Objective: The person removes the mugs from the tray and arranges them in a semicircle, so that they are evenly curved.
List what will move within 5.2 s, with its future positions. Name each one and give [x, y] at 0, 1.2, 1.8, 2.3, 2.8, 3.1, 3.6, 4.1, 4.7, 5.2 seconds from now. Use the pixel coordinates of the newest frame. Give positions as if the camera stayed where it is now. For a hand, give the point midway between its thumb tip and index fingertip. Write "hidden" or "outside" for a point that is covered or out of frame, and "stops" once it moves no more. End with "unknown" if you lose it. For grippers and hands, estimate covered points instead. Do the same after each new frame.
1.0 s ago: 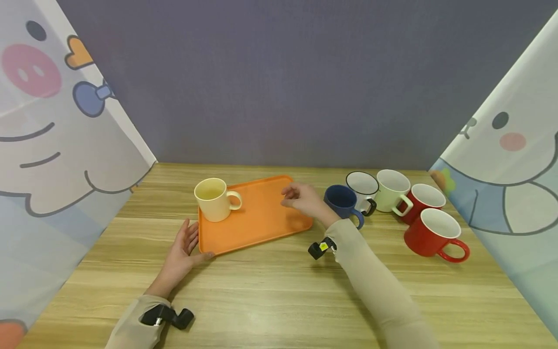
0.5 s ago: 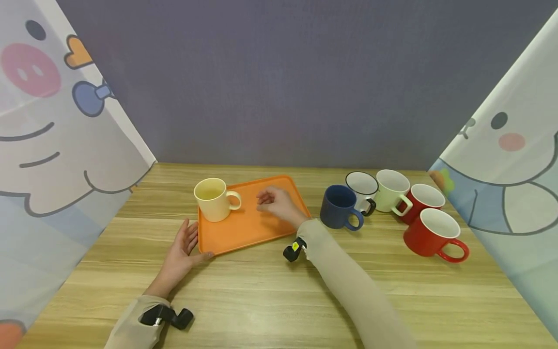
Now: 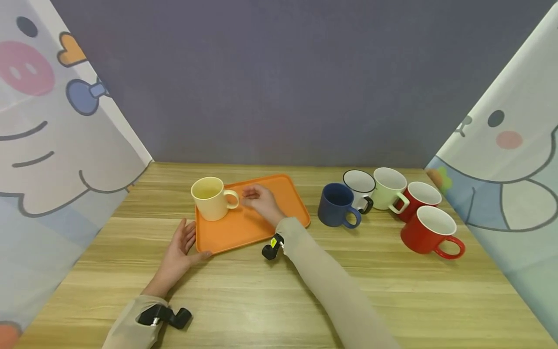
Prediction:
yellow mug: [209, 199] [209, 199] [210, 200] [216, 194] [227, 194] [237, 197] [255, 206] [275, 213] [303, 225] [328, 237]
right hand: [237, 198] [220, 199] [221, 202] [226, 198] [239, 200] [251, 204] [272, 217] [293, 224] [326, 239] [354, 253]

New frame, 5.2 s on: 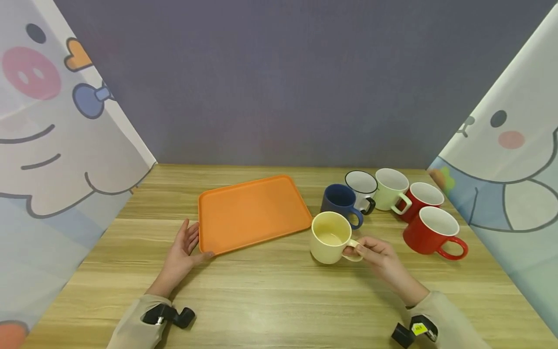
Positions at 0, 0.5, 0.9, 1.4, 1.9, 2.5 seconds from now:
yellow mug: [330, 238] [360, 244] [385, 244] [408, 245] [420, 251] [422, 255]
right hand: [356, 253] [390, 265] [415, 270] [431, 270] [444, 277] [450, 280]

